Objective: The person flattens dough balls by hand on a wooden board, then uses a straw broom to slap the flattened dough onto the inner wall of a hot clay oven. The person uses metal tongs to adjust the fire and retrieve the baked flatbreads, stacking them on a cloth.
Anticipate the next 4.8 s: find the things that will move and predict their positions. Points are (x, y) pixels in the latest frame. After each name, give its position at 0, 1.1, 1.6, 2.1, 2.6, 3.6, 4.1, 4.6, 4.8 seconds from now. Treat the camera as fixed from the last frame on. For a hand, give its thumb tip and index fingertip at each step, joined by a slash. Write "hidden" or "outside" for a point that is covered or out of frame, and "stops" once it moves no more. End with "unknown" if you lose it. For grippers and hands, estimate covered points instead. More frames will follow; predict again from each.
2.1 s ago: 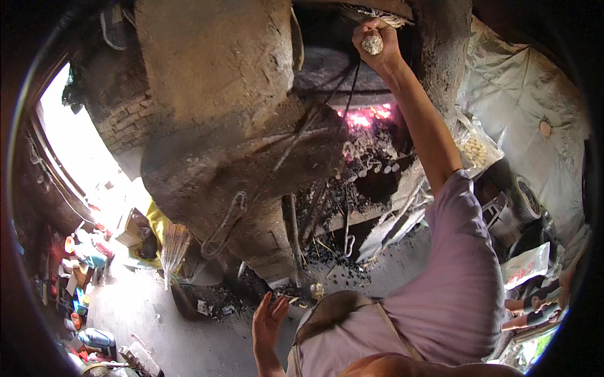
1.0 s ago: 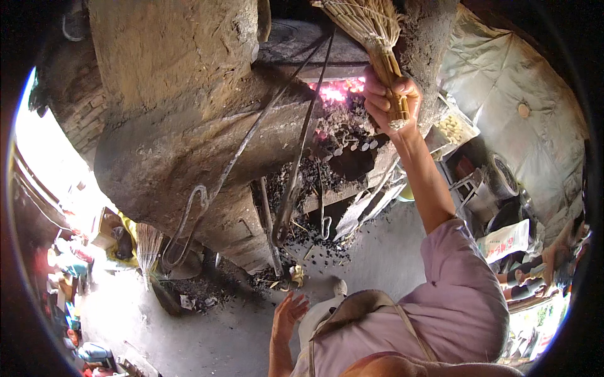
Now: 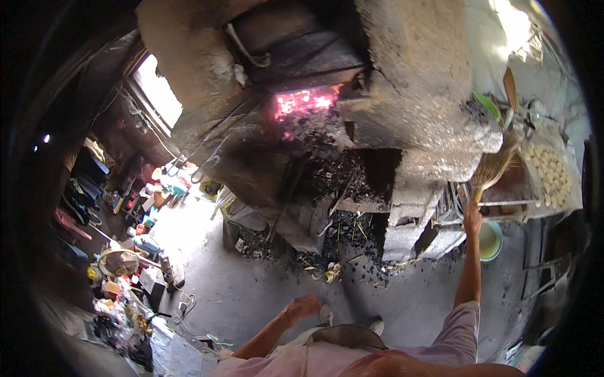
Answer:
long metal rod with ring end: (212, 130) (258, 136) (271, 144) (266, 158) (251, 202) (230, 231) (241, 217) (267, 203) (266, 191)
long metal poker rod: (219, 146) (316, 167) (364, 201) (339, 185) (329, 172) (324, 171) (317, 158) (352, 164) (350, 159)
large baked flatbread: (245, 49) (245, 49) (245, 49) (245, 49) (241, 48) (234, 63) (247, 43) (272, 37) (276, 32)
left hand: (306, 300)/(314, 296) (232, 189)/(247, 176) (239, 243)/(252, 225) (235, 255)/(248, 234) (213, 310)/(226, 286) (212, 359)/(222, 336) (241, 313)/(244, 290) (279, 283)/(274, 265) (280, 284)/(274, 266)
right hand: (467, 208)/(470, 203) (303, 265)/(310, 249) (391, 351)/(399, 325) (394, 331)/(392, 302) (372, 308)/(373, 277) (362, 280)/(362, 242) (370, 284)/(371, 253) (399, 308)/(403, 278) (395, 292)/(398, 262)

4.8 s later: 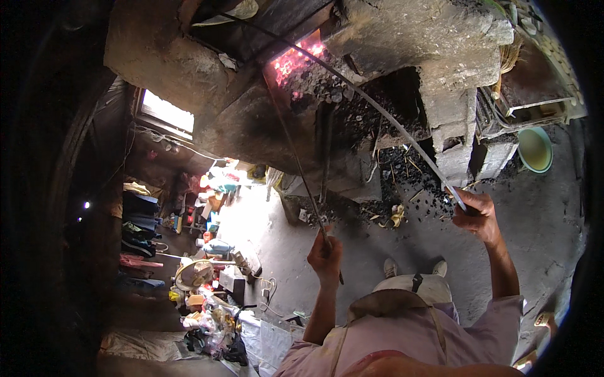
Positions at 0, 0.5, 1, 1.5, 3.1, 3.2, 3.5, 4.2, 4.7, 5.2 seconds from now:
long metal rod with ring end: (294, 156) (289, 145) (289, 133) (264, 185) (287, 255) (315, 264) (252, 179) hidden hidden hidden
long metal poker rod: (363, 94) (327, 74) (351, 87) (328, 178) (348, 365) (353, 363) (367, 246) hidden hidden hidden
large baked flatbread: (231, 12) (233, 14) (213, 24) (237, 29) outside stops
left hand: (339, 243)/(328, 227) (332, 238)/(324, 223) (308, 239)/(306, 228) (268, 254)/(267, 240) (244, 250)/(254, 248) (241, 251)/(252, 249) (231, 247)/(236, 237) (261, 142)/(283, 134) (393, 280)/(396, 278) (408, 336)/(411, 332)
right hand: (455, 225)/(450, 190) (386, 132)/(378, 111) (417, 213)/(425, 184) (339, 284)/(358, 272) (284, 334)/(285, 332) (286, 335)/(287, 333) (304, 317)/(307, 315) (308, 183)/(316, 169) outside outside

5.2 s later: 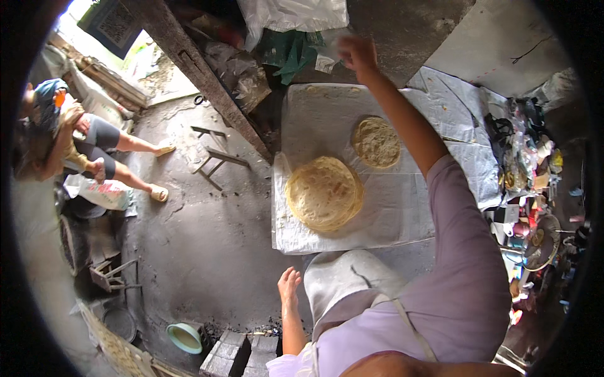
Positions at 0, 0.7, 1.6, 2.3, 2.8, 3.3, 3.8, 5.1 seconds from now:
clear crinkled plastic bag: (329, 47) (346, 53) (348, 99) (338, 137) (395, 126) (332, 76) (314, 79) (329, 74)
left hand: (292, 272)/(291, 268) (272, 254)/(273, 251) (345, 112)/(341, 107) (354, 160)/(345, 152) (333, 86)/(329, 90) (327, 141)/(306, 122) (282, 150)/(277, 143) (268, 233)/(261, 225)
right hand: (337, 42)/(337, 45) (351, 72)/(353, 80) (357, 176)/(356, 183) (367, 157)/(359, 155) (412, 139)/(411, 135) (335, 30)/(337, 18) (333, 26)/(331, 24) (248, 85)/(250, 88)

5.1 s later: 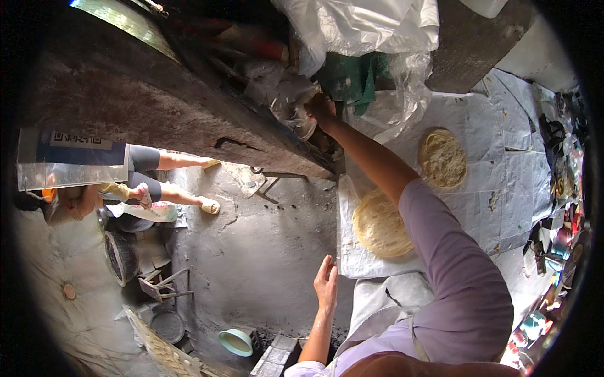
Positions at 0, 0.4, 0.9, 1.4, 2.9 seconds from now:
thin translucent plastic bag: (294, 102) (347, 159) (381, 222) (352, 222) (362, 242)
left hand: (335, 266)/(327, 255) (344, 225)/(332, 215) (358, 206)/(355, 197) (320, 231)/(330, 210) (379, 254)/(377, 251)
right hand: (302, 102)/(304, 103) (369, 162)/(375, 172) (398, 248)/(396, 249) (364, 188)/(353, 172) (394, 242)/(398, 249)

